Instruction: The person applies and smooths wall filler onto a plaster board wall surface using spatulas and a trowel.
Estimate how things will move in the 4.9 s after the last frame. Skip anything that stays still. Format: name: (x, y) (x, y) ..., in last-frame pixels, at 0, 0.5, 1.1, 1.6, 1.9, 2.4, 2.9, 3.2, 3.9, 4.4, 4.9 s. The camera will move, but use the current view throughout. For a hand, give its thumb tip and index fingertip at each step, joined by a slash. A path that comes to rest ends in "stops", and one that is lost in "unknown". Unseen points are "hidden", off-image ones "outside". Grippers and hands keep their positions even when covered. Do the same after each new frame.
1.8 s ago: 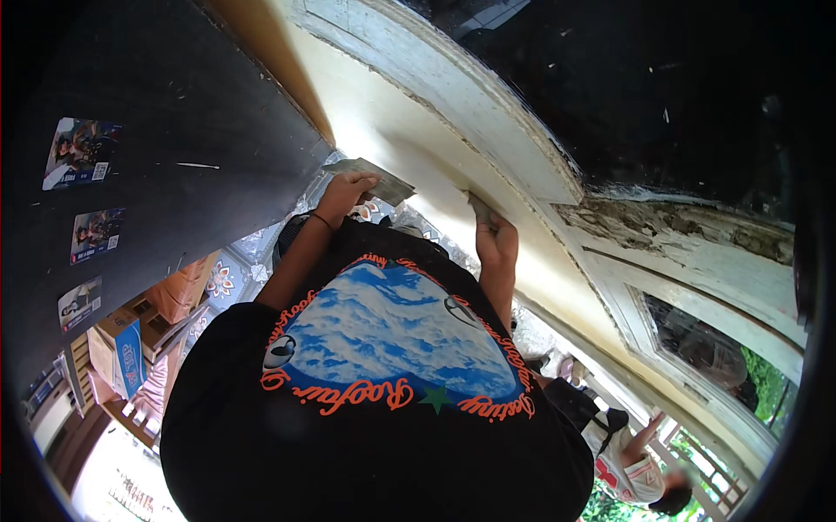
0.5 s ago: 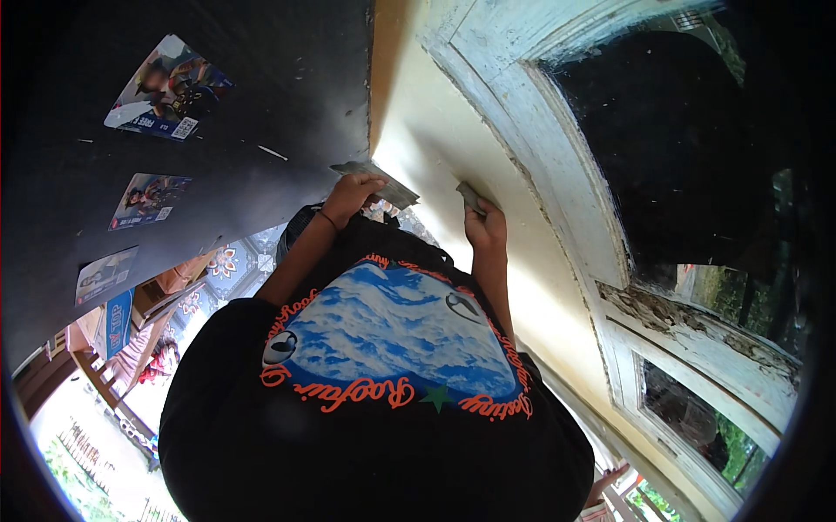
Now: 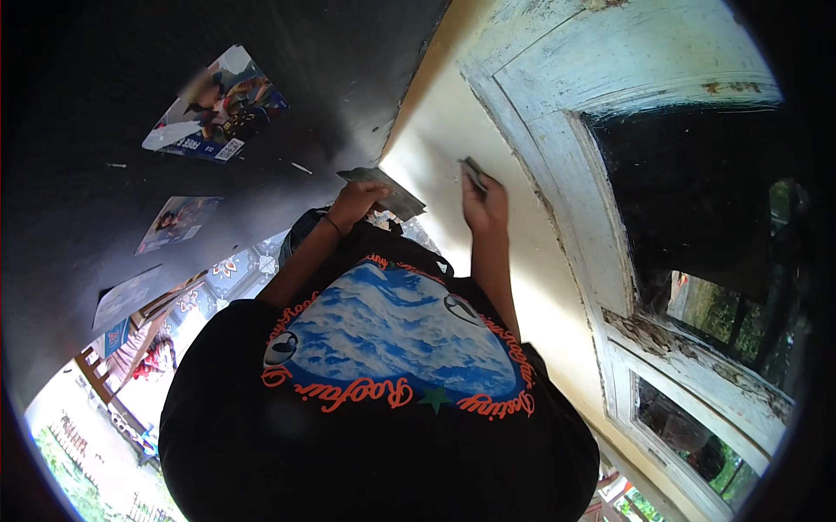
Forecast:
large rectangular metal scraper blade: (387, 191) (380, 199) (450, 248) (492, 288) (526, 288) (521, 285) (530, 287) (521, 276) (512, 238) (489, 211) (489, 203)
small rounded metal scraper blade: (473, 172) (427, 163) (442, 222) (477, 250) (470, 250) (471, 241) (461, 233) (450, 227) (414, 205) (382, 188) (380, 189)
left hand: (388, 189)/(393, 189) (383, 188)/(388, 197) (447, 227)/(446, 221) (481, 255)/(470, 254) (474, 252)/(464, 253) (475, 243)/(465, 247) (465, 235)/(455, 239) (456, 228)/(448, 233) (416, 211)/(412, 206) (381, 190)/(384, 189) (380, 187)/(384, 185)
right hand: (487, 175)/(487, 162) (439, 161)/(432, 157) (473, 239)/(468, 230) (497, 289)/(495, 278) (532, 291)/(536, 276) (533, 290)/(537, 275) (535, 287)/(541, 270) (531, 276)/(536, 258) (523, 240)/(523, 221) (500, 203)/(496, 192) (490, 191)/(486, 180)

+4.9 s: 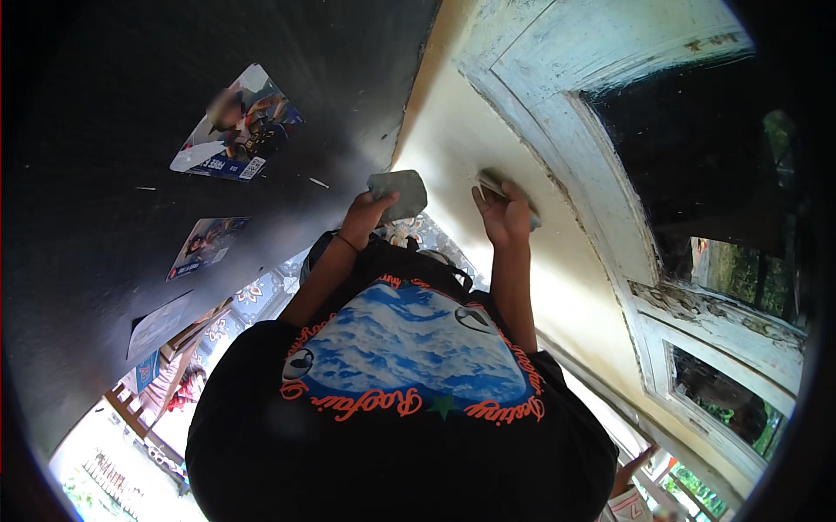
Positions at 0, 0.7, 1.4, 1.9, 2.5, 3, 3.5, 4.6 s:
large rectangular metal scraper blade: (506, 196) (438, 179) (466, 216) (474, 226) (464, 231) (474, 212) stops
small rounded metal scraper blade: (397, 196) (387, 188) (468, 238) (509, 266) (539, 271) stops
left hand: (397, 194)/(400, 192) (383, 191)/(387, 186) (461, 229)/(454, 230) (474, 249)/(471, 243) (456, 241)/(442, 205) (467, 219)/(457, 204) (471, 220)/(467, 211) (457, 216)/(464, 204)
right hand: (505, 184)/(499, 174) (437, 179)/(426, 177) (516, 236)/(504, 233) (517, 270)/(508, 264) (550, 271)/(554, 257) (557, 272)/(559, 256) stops

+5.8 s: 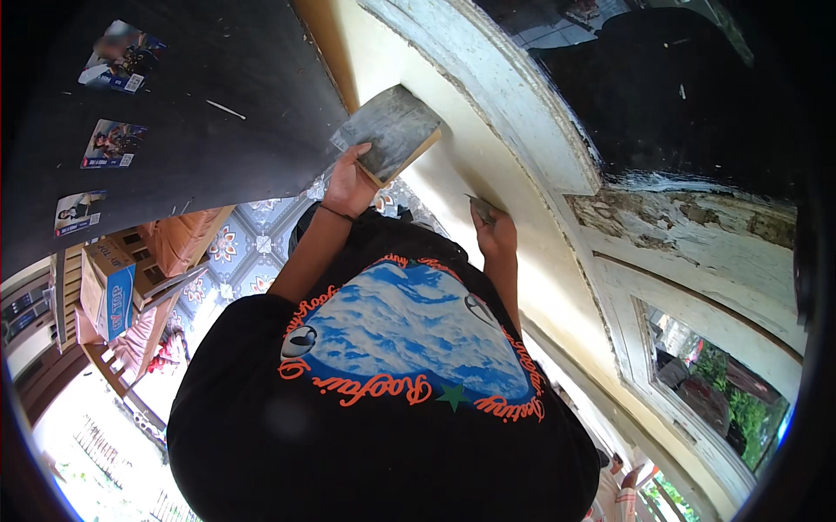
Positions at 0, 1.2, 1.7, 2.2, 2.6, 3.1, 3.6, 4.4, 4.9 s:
large rectangular metal scraper blade: (388, 132) (326, 104) (328, 113) (347, 134) (422, 171) (434, 237) (493, 249) (502, 228) (502, 220)
small rounded metal scraper blade: (481, 210) (416, 119) (399, 82) (393, 115) (390, 174) (411, 212) (402, 196) (407, 181) (396, 176)
left hand: (371, 145)/(385, 133) (304, 118)/(321, 110) (303, 123)/(316, 117) (333, 135)/(346, 130) (371, 146)/(398, 156) (409, 207)/(411, 202) (400, 192)/(396, 196) (402, 179)/(400, 186) (393, 170)/(395, 176)
right hand: (499, 209)/(499, 196) (428, 111)/(416, 108) (407, 74)/(397, 75) (390, 113)/(388, 117) (383, 190)/(391, 197) (450, 210)/(454, 183) (497, 251)/(493, 240) (505, 223)/(508, 209) (499, 212)/(500, 200)

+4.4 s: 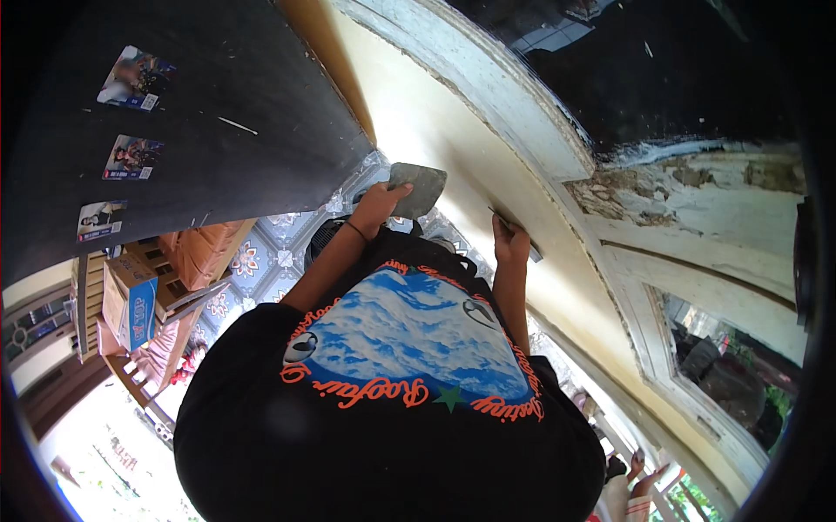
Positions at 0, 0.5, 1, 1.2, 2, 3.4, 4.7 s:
large rectangular metal scraper blade: (515, 231) (513, 223) (500, 219) (502, 207) (497, 197) (423, 113) (411, 135)
small rounded metal scraper blade: (417, 189) (406, 185) (366, 178) (358, 174) (387, 177) (338, 158) (378, 144)
left hand: (412, 187)/(411, 195) (402, 179)/(405, 185) (362, 172)/(371, 174) (353, 168)/(362, 169) (382, 175)/(390, 175) (330, 157)/(339, 150) (368, 133)/(380, 144)
right hand: (517, 226)/(520, 212) (510, 216)/(511, 203) (501, 208)/(501, 196) (503, 198)/(497, 187) (497, 184)/(490, 175) (424, 100)/(410, 101) (409, 165)/(400, 169)

